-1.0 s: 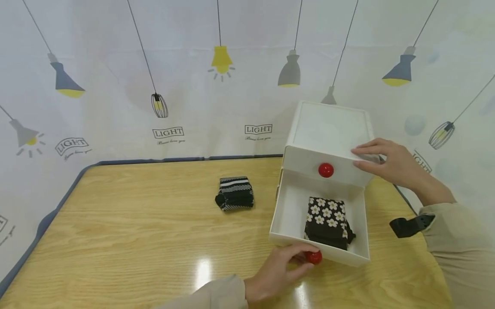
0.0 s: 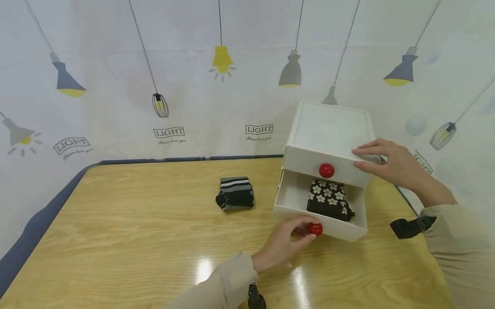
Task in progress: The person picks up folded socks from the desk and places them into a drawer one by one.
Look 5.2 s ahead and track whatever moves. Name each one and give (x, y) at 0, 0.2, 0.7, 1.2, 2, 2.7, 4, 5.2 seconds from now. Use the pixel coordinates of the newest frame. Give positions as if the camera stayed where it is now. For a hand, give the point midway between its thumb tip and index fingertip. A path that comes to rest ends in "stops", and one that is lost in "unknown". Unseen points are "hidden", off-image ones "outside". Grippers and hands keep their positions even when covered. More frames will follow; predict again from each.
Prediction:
white drawer with red knob: (319, 213) (321, 210) (321, 197) (322, 189) stops
white drawer with red knob: hidden hidden (319, 209) (319, 209) (319, 209) (314, 205) (314, 220) (310, 239)
left hand: (314, 225) (316, 220) (317, 201) (318, 189) (307, 199) (311, 204) (308, 229) (305, 268)

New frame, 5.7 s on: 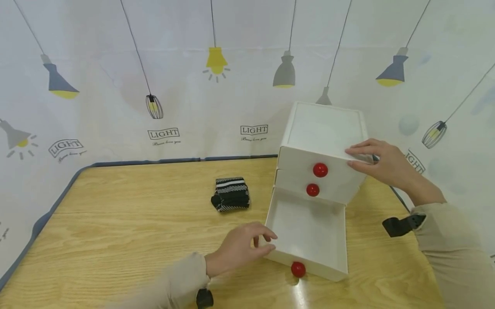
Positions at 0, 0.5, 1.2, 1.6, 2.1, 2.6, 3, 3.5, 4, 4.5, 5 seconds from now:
folded black-and-white striped socks: (231, 195) (231, 195) (233, 194) (232, 194) (233, 195) (233, 199) (241, 200) (265, 202) (303, 222) (312, 233) (310, 233)
left hand: (275, 238) (245, 184) (229, 180) (229, 181) (232, 183) (232, 185) (242, 186) (267, 188) (305, 207) (314, 215) (310, 216)

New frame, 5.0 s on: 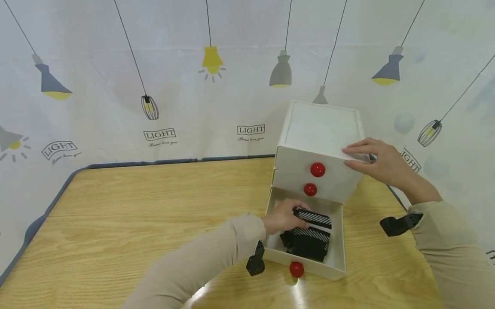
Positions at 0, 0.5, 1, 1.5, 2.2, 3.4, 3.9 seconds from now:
white drawer with red knob: (303, 245) (303, 245) (303, 245) (303, 245) (303, 243) (307, 237) (305, 220)
left hand: (308, 216) (300, 206) (291, 202) (296, 227) (296, 269) (301, 258) (300, 228)

